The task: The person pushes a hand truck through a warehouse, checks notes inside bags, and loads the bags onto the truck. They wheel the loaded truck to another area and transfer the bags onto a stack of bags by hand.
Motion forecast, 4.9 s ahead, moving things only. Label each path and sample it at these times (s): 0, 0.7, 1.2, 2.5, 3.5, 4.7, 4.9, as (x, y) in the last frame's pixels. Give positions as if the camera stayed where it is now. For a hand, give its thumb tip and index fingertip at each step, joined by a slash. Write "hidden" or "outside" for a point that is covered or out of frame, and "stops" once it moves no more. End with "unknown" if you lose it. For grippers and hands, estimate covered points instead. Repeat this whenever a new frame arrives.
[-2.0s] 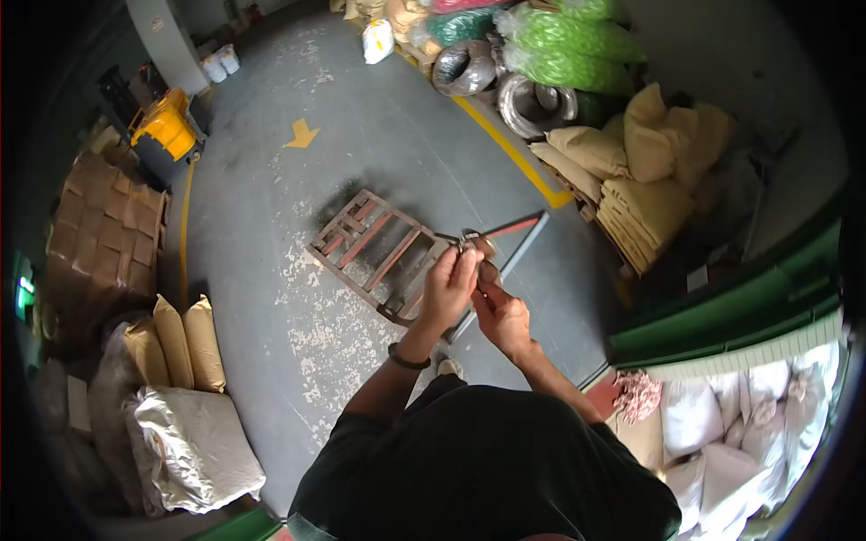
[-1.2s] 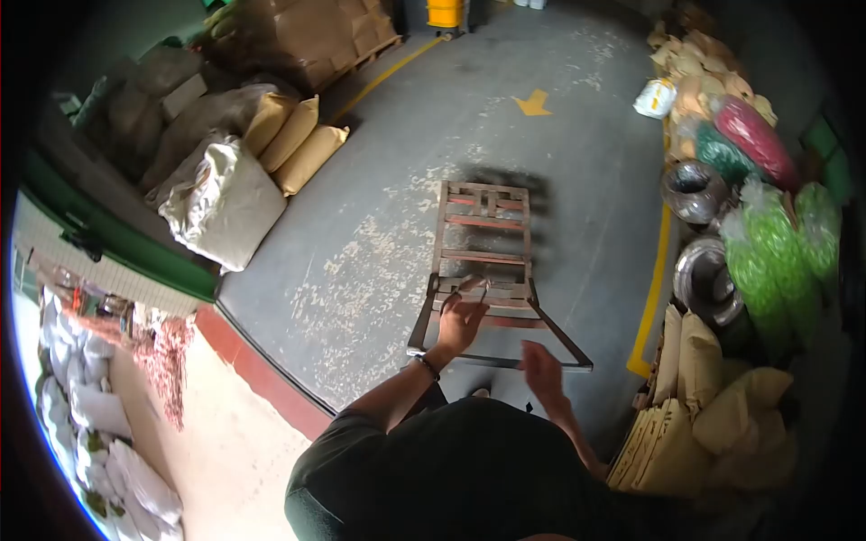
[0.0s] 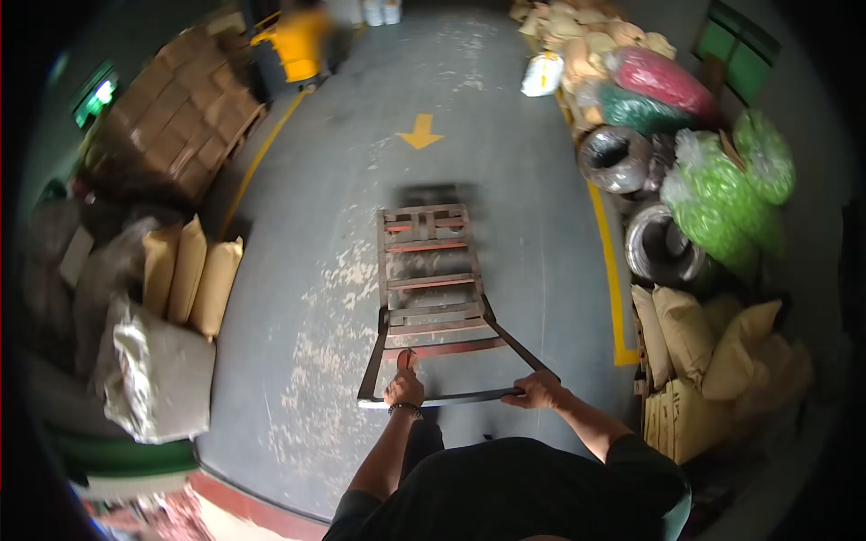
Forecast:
rusty metal hand truck: (432, 289) (430, 193) (434, 139) (464, 66) (482, 49) (489, 47) (489, 47)
brown sunglasses: (406, 361) (406, 188) (411, 111) (453, 33) (469, 19) (467, 15) (483, 6)
left hand: (412, 370)/(408, 359) (405, 191)/(400, 196) (408, 112)/(404, 115) (450, 33)/(448, 35) (469, 17)/(466, 20) (466, 11)/(465, 15) (481, 3)/(481, 4)
right hand: (507, 400)/(525, 394) (468, 215)/(486, 221) (450, 126)/(465, 133) (472, 35)/(480, 39) (489, 17)/(494, 22) (523, 25)/(522, 26) (535, 44)/(535, 47)

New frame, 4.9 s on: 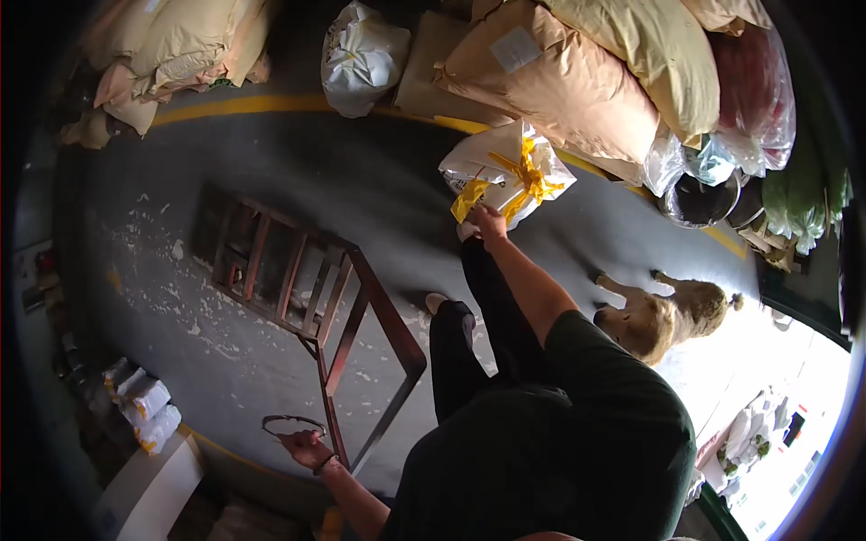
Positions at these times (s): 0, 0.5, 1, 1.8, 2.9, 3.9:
brown sunglasses: (294, 426) (321, 319) (365, 275) (408, 228) (456, 186) (411, 138)
left hand: (277, 437)/(294, 442) (294, 333)/(312, 345) (337, 287)/(358, 281) (403, 240)/(417, 235) (483, 189)/(472, 175) (436, 142)/(426, 134)
right hand: (475, 206)/(474, 205) (490, 152)/(485, 155) (473, 187)/(474, 195) (547, 176)/(541, 179) (501, 151)/(502, 151) (574, 189)/(572, 179)

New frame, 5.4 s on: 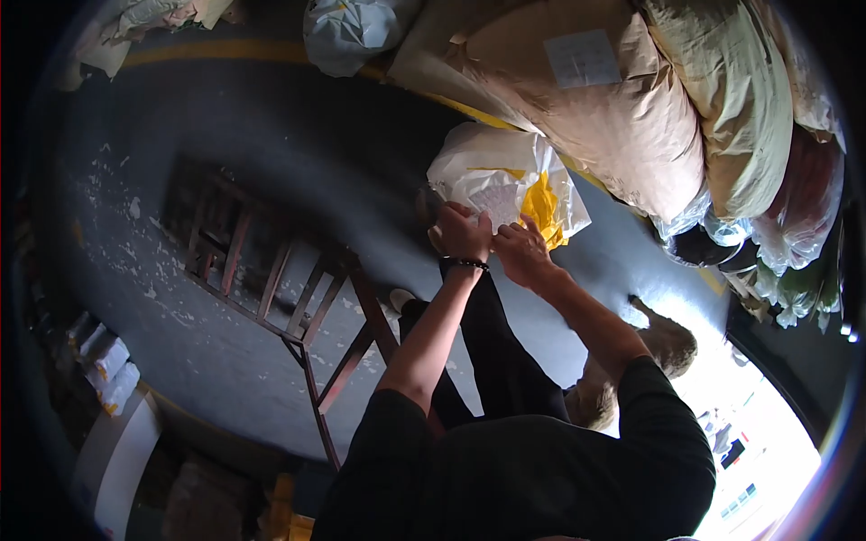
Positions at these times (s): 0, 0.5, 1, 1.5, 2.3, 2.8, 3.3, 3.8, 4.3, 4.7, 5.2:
white sack with yellow tape: (507, 187) (490, 186) (487, 180) (500, 169) (504, 184) (493, 183) (475, 186) (469, 198) (497, 187) (476, 194) (477, 198)
brown sunglasses: (430, 214) (427, 222) (434, 224) (398, 209) (416, 220) (429, 227) (445, 243) (429, 253) (420, 255) (423, 249) (414, 264)
left hand: (482, 213)/(460, 210) (469, 224)/(458, 220) (479, 231)/(466, 231) (450, 212)/(436, 208) (470, 225)/(460, 225) (479, 242)/(465, 237) (484, 249)/(468, 249) (467, 250)/(451, 259) (464, 249)/(441, 253) (469, 244)/(450, 246) (463, 263)/(443, 264)
right hand: (505, 248)/(495, 245) (509, 213)/(529, 205) (536, 239)/(550, 236) (516, 156)/(519, 156) (495, 207)/(511, 211) (510, 243)/(528, 251) (514, 234)/(527, 242) (516, 236)/(521, 229) (518, 193)/(525, 184) (485, 211)/(493, 203) (472, 204)/(482, 197)

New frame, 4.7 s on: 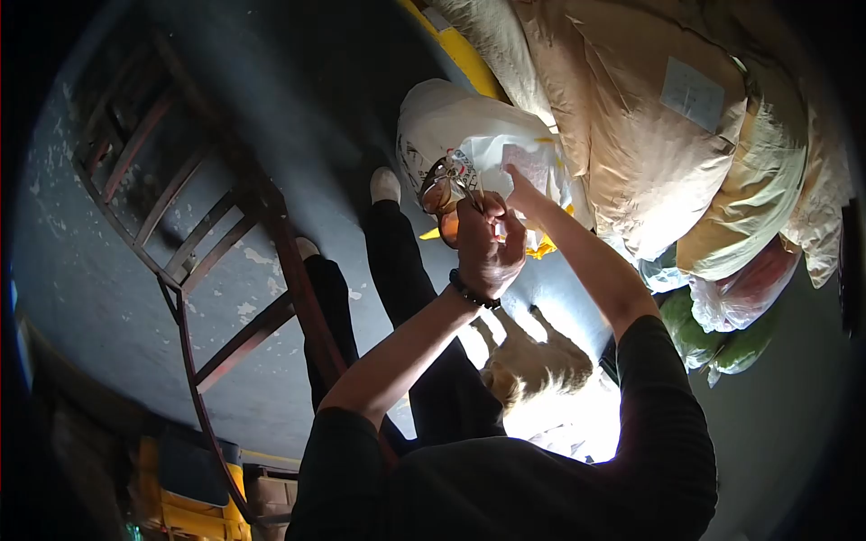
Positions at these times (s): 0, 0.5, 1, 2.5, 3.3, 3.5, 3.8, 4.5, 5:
white sack with yellow tape: (484, 156) (485, 160) (484, 160) (468, 163) (271, 108) (161, 154) (146, 264) (152, 284) (159, 266)
brown sunglasses: (444, 200) (418, 218) (413, 208) (409, 94) (69, 409) (94, 469) (132, 468) (186, 458) (207, 442)
left hand: (515, 216)/(499, 211) (490, 238)/(471, 231) (487, 229)/(473, 226) (437, 112)/(428, 109) (81, 414)/(80, 399) (91, 462)/(92, 450) (114, 440)/(116, 439) (174, 436)/(174, 421) (192, 412)/(200, 406)
right hand: (491, 179)/(496, 173) (482, 165)/(489, 162) (485, 196)/(471, 195) (560, 197)/(537, 195) unknown

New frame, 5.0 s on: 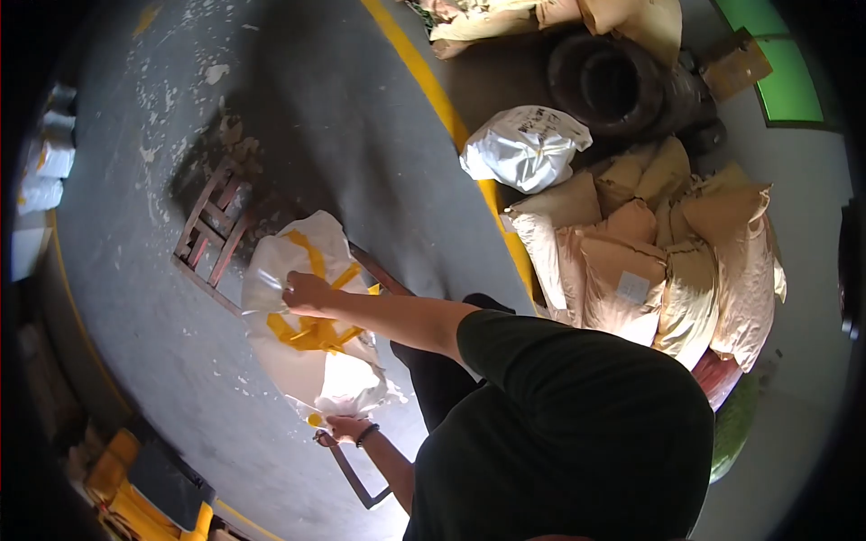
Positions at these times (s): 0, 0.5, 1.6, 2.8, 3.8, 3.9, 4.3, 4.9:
white sack with black print: (525, 147) (525, 147) (532, 144) (522, 141) (216, 187) (216, 204) (219, 215) (224, 214)
brown sunglasses: (326, 437) (336, 469) (529, 133) (505, 106) (173, 249) (175, 266) (187, 280) (215, 286)
left hand: (329, 412)/(333, 411) (342, 433)/(333, 445) (551, 148)/(540, 140) (530, 119)/(516, 115) (193, 212)/(187, 229) (189, 228)/(187, 244) (189, 244)/(193, 261) (203, 246)/(210, 262)
right hand: (289, 292)/(295, 290) (471, 154)/(472, 157) (585, 148)/(582, 141) (568, 90)/(560, 101) (181, 127)/(195, 132) (177, 151)/(189, 155) (155, 171)/(172, 154) (182, 187)/(182, 196)

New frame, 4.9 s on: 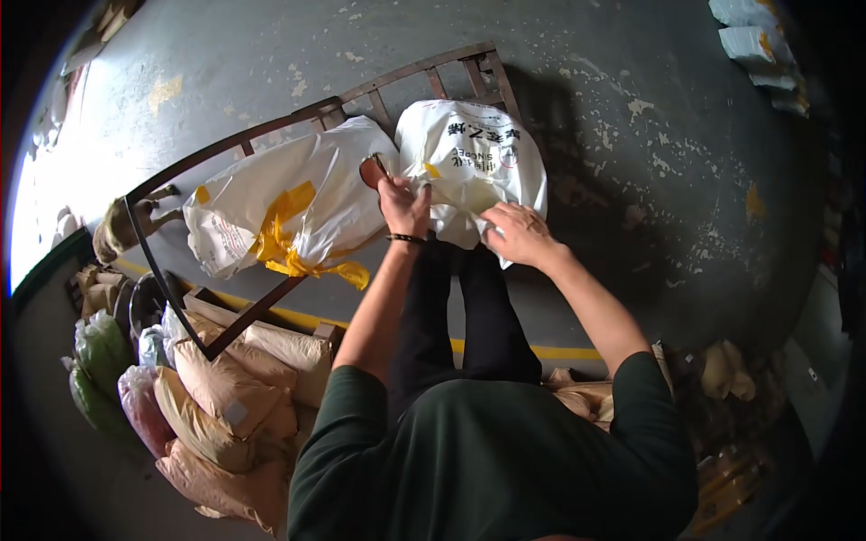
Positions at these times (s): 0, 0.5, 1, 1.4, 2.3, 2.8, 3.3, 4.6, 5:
white sack with black print: (471, 176) (457, 178) (463, 173) (455, 172) (454, 164) (441, 159) (449, 174) (465, 173) (464, 170)
brown sunglasses: (375, 173) (388, 193) (348, 206) (374, 193) (380, 161) (345, 197) (373, 303) (430, 155) (431, 162)
left hand: (426, 185)/(402, 185) (434, 207)/(413, 195) (391, 188)/(382, 201) (409, 183)/(396, 185) (407, 162)/(396, 160) (377, 190)/(365, 194) (407, 283)/(394, 300) (461, 157)/(443, 155) (461, 161)/(448, 160)
right hand: (491, 232)/(488, 217) (489, 157)/(482, 154) (473, 132)/(471, 132) (414, 135)/(417, 140) (429, 144)/(430, 145) (432, 139)/(427, 138) (477, 191)/(465, 185) (479, 169)/(487, 167) (480, 167)/(488, 171)

